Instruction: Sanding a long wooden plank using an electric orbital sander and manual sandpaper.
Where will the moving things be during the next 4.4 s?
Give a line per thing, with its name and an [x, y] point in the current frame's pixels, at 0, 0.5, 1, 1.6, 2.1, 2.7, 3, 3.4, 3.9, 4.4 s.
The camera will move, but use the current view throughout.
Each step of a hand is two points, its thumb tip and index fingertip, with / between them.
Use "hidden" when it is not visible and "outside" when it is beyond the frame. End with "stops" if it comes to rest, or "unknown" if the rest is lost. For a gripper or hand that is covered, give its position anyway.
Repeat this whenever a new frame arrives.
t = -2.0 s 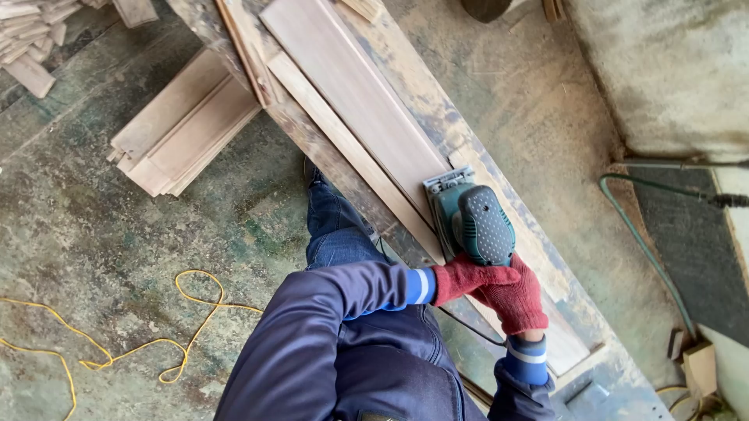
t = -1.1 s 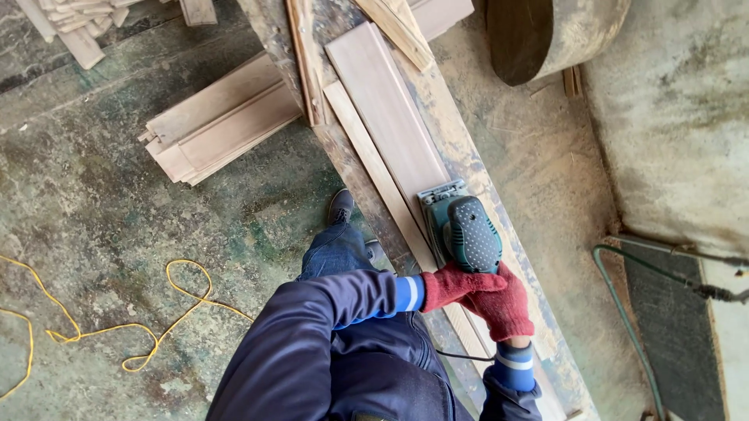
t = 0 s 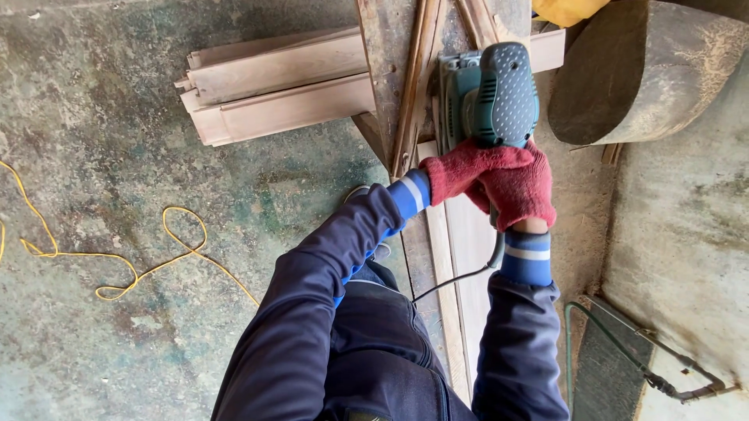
teal electric orbital sander: [493, 99] [504, 135] [514, 256] [510, 379] [510, 323] [481, 240] [489, 257] [509, 324] [507, 347] [462, 275]
left hand: [535, 155]/[517, 149] [551, 197]/[530, 188] [548, 324]/[524, 290] outside [535, 389]/[510, 358] [521, 297]/[504, 275] [522, 315]/[504, 290] [523, 398]/[517, 373] outside/[501, 410] [477, 331]/[482, 326]
right hand: [489, 163]/[504, 153] [499, 195]/[505, 185] [507, 307]/[514, 297] outside/[498, 413] [502, 372]/[503, 364] [489, 292]/[491, 284] [496, 314]/[493, 302] [495, 371]/[497, 365] [480, 387]/[491, 382] [456, 323]/[459, 316]

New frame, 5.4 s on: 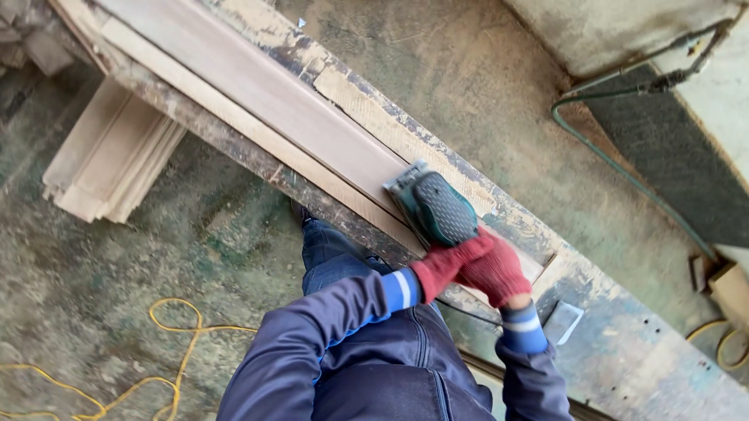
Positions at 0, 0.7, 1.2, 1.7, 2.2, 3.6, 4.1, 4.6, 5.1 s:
teal electric orbital sander: [434, 208] [420, 205] [319, 132] [209, 78] [219, 87] [448, 230] [399, 213] [391, 222] [482, 253]
left hand: [507, 233]/[492, 232] [472, 228]/[458, 228] [369, 145]/[370, 150] [240, 75]/[262, 89] [260, 89]/[275, 98] [491, 276]/[473, 273] [448, 250]/[442, 244] [442, 240]/[435, 245] [552, 279]/[525, 274]
right hand: [452, 244]/[458, 221] [448, 248]/[446, 237] [331, 171]/[351, 153] [252, 127]/[270, 114] [256, 129]/[274, 122] [455, 279]/[469, 276] [409, 257]/[427, 233] [410, 258]/[415, 247] [514, 296]/[512, 270]

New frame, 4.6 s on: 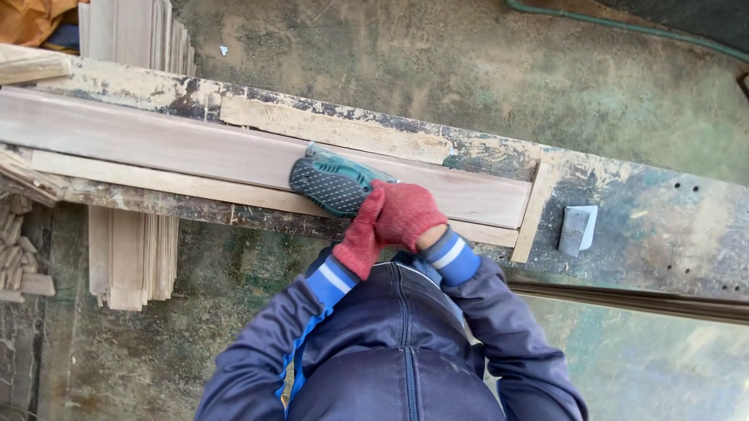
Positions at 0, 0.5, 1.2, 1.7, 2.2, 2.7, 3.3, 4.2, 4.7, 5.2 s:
teal electric orbital sander: [336, 184] [447, 170] [452, 155] [495, 152] [457, 166] [372, 148] [262, 120] [431, 165] [512, 170] [428, 185]
left hand: [384, 177]/[392, 184] [518, 161]/[499, 169] [527, 143]/[510, 149] [579, 154]/[559, 164] [530, 170]/[512, 177] [438, 144]/[426, 148] [309, 104]/[314, 112] [496, 168]/[480, 175] [594, 195]/[567, 199] [480, 208]/[483, 200]
right hand: [370, 208]/[376, 196] [496, 195]/[486, 172] [506, 182]/[504, 154] [545, 184]/[535, 163] [494, 202]/[495, 178] [416, 171]/[418, 156] [330, 136]/[328, 120] [476, 191]/[482, 177] [549, 209]/[545, 198] [472, 207]/[466, 197]

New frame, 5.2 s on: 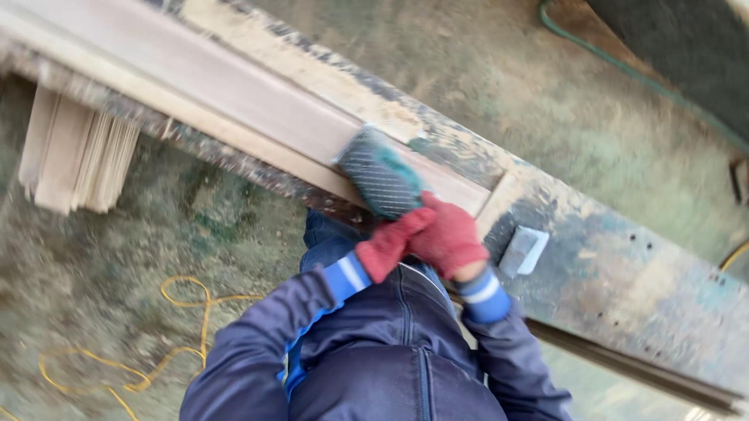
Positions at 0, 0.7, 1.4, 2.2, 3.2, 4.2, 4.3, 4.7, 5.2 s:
teal electric orbital sander: [382, 174] [453, 188] [428, 168] [443, 177] [308, 118] [381, 173] [392, 184] [372, 160] [314, 121]
left hand: [425, 212]/[433, 205] [509, 226]/[507, 218] [487, 196]/[469, 193] [499, 209]/[483, 212] [349, 150]/[356, 152] [409, 228]/[399, 232] [412, 237]/[399, 241] [399, 206]/[385, 214] [358, 169]/[350, 167]
right hand: [414, 208]/[418, 198] [473, 246]/[489, 223] [459, 203]/[470, 199] [465, 218]/[476, 215] [325, 165]/[343, 162] [373, 230]/[382, 234] [378, 238]/[385, 242] [373, 213]/[379, 219] [346, 181]/[348, 192]

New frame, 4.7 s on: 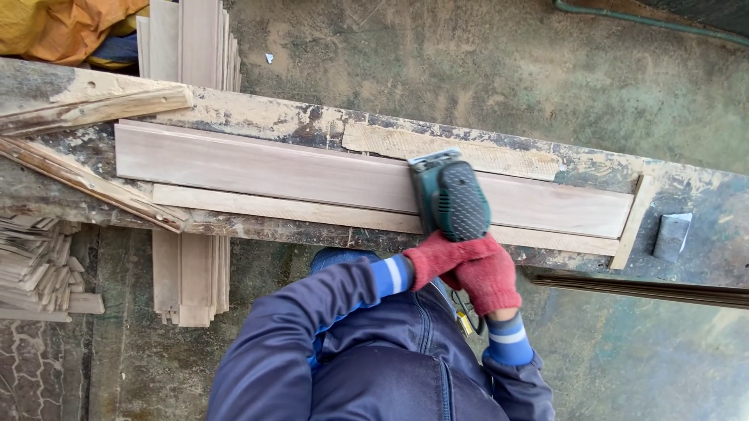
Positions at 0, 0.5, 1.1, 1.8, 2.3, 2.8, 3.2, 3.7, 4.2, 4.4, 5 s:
teal electric orbital sander: [452, 198] [389, 179] [500, 212] [363, 175] [295, 167] [420, 182] [500, 217] [469, 210] [308, 173] [230, 183] [391, 182]
left hand: [502, 241]/[481, 246] [451, 216]/[433, 211] [542, 269]/[511, 274] [409, 204]/[408, 198] [335, 184]/[346, 184] [473, 229]/[466, 213] [547, 274]/[524, 269] [525, 258]/[498, 256] [347, 202]/[358, 192] [265, 198]/[283, 194] [422, 207]/[425, 205]
right hand: [467, 247]/[472, 250] [434, 226]/[436, 233] [493, 260]/[502, 264] [376, 219]/[387, 203] [332, 201]/[347, 185] [436, 234]/[453, 225] [491, 270]/[507, 267] [474, 272]/[488, 255] [334, 216]/[344, 198] [271, 219]/[284, 208] [427, 222]/[426, 212]

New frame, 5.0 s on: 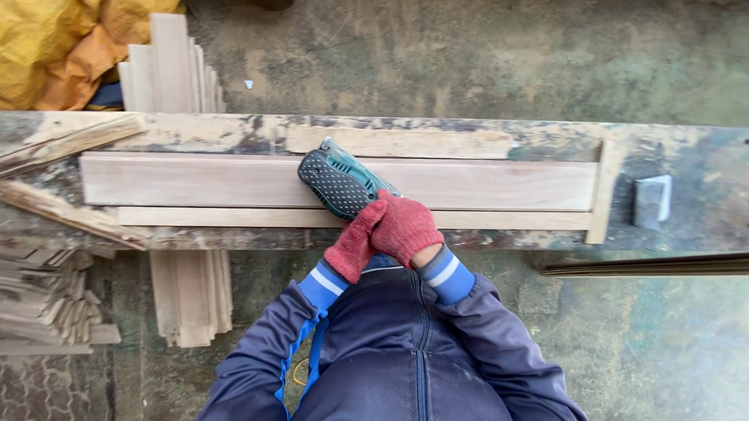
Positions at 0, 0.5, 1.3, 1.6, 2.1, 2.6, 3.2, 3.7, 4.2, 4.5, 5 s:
teal electric orbital sander: [342, 180] [533, 192] [509, 183] [585, 179] [607, 171] [468, 176] [351, 172] [386, 146] [342, 162] [335, 171] [449, 169]
left hand: [378, 201]/[387, 199] [600, 235]/[580, 235] [596, 218]/[557, 217] [663, 215]/[631, 212] [694, 203]/[667, 211] [534, 169]/[526, 176] [396, 156]/[398, 156] [430, 149]/[445, 155] [386, 153]/[390, 151] [378, 156]/[387, 159] [497, 191]/[511, 207]
right hand: [374, 213]/[379, 204] [562, 244]/[564, 228] [533, 234]/[540, 217] [607, 229]/[615, 217] [643, 216]/[649, 204] [521, 192]/[521, 180] [393, 187]/[388, 171] [428, 174]/[440, 160] [384, 177]/[379, 154] [376, 188]/[371, 165] [491, 204]/[494, 196]

